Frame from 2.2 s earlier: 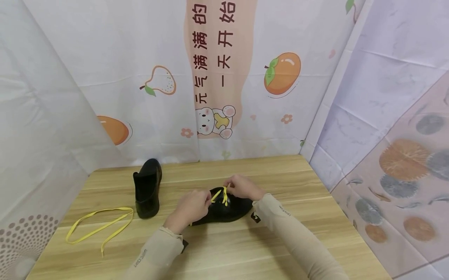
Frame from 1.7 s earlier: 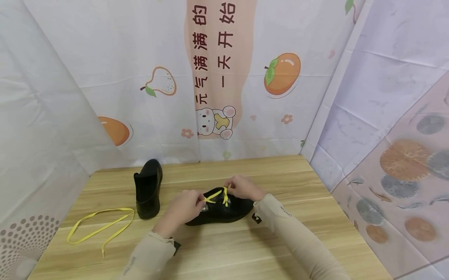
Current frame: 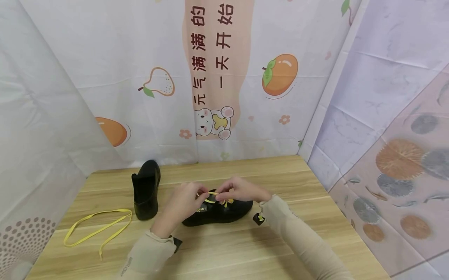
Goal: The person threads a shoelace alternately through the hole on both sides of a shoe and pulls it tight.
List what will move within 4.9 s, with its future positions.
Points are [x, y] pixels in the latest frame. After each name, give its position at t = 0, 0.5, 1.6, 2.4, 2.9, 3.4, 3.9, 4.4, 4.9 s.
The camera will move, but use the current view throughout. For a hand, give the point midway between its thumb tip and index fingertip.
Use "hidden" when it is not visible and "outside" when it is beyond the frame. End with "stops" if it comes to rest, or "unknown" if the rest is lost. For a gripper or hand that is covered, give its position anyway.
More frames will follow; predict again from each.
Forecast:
yellow shoelace: [216, 196] [217, 196] [225, 201] stops
left hand: [205, 197] [208, 199] [218, 209] stops
right hand: [214, 200] [216, 199] [222, 201] [222, 203] [222, 204] [218, 203] stops

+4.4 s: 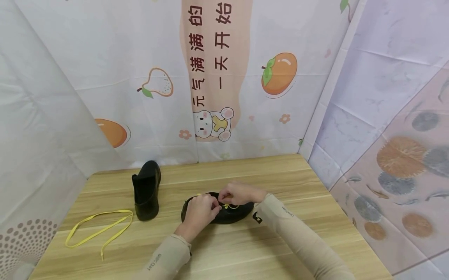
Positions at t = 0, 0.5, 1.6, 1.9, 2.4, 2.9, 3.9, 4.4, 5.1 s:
yellow shoelace: [226, 205] [227, 206] [227, 199] [227, 200] [226, 199] [225, 198] [219, 197] [221, 200] [218, 204]
left hand: [217, 210] [218, 211] [215, 210] [215, 209] [217, 207] [215, 208] [204, 193] [214, 210] [192, 231]
right hand: [219, 205] [219, 206] [225, 194] [229, 208] [227, 210] [227, 209] [227, 203] [223, 206] [223, 207]

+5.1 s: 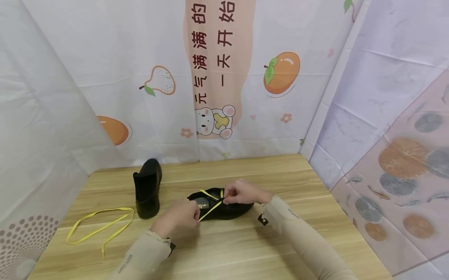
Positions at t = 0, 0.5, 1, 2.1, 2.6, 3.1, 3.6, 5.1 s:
left hand: [192, 227] [191, 225] [191, 204] [190, 199] stops
right hand: [223, 204] [222, 204] [220, 192] [206, 196] [204, 196] [205, 191] [207, 182] [203, 178]

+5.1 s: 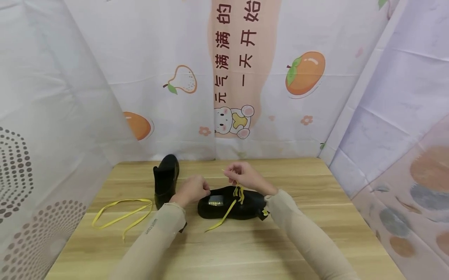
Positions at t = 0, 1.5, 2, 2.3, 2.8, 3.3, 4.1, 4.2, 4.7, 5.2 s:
left hand: [206, 195] [234, 186] stops
right hand: [223, 176] [238, 190] stops

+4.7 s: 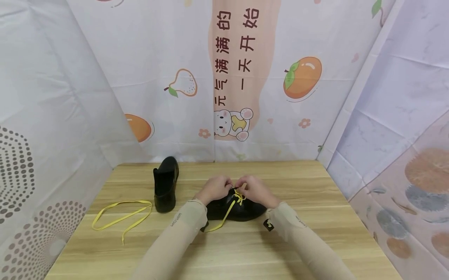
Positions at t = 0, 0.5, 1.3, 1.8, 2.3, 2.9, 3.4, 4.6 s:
left hand: [230, 189] [230, 189] [225, 177] [222, 171] [229, 191] [227, 189] [217, 187] [224, 192]
right hand: [235, 191] [235, 192] [234, 192] [234, 193] [234, 193] [234, 194] [234, 194] [227, 203]

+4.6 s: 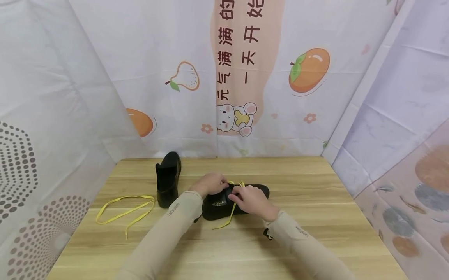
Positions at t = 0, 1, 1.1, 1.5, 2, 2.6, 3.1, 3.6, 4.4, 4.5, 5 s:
black leather shoe: [234, 201] [235, 201] [236, 202] [243, 201] [252, 200] [274, 197] [291, 188] [293, 184] stops
yellow shoelace: [236, 187] [238, 188] [239, 187] [247, 186] [256, 185] [273, 182] [291, 174] [294, 170] [294, 169] [294, 168] [290, 167]
left hand: [226, 188] [224, 190] [225, 191] [232, 193] [242, 195] [266, 202] [284, 193] [286, 186] [286, 184] [287, 184] [264, 181]
right hand: [229, 200] [236, 203] [237, 202] [247, 196] [260, 205] [285, 197] [305, 189] [309, 184] [310, 182] [309, 182] [306, 173]

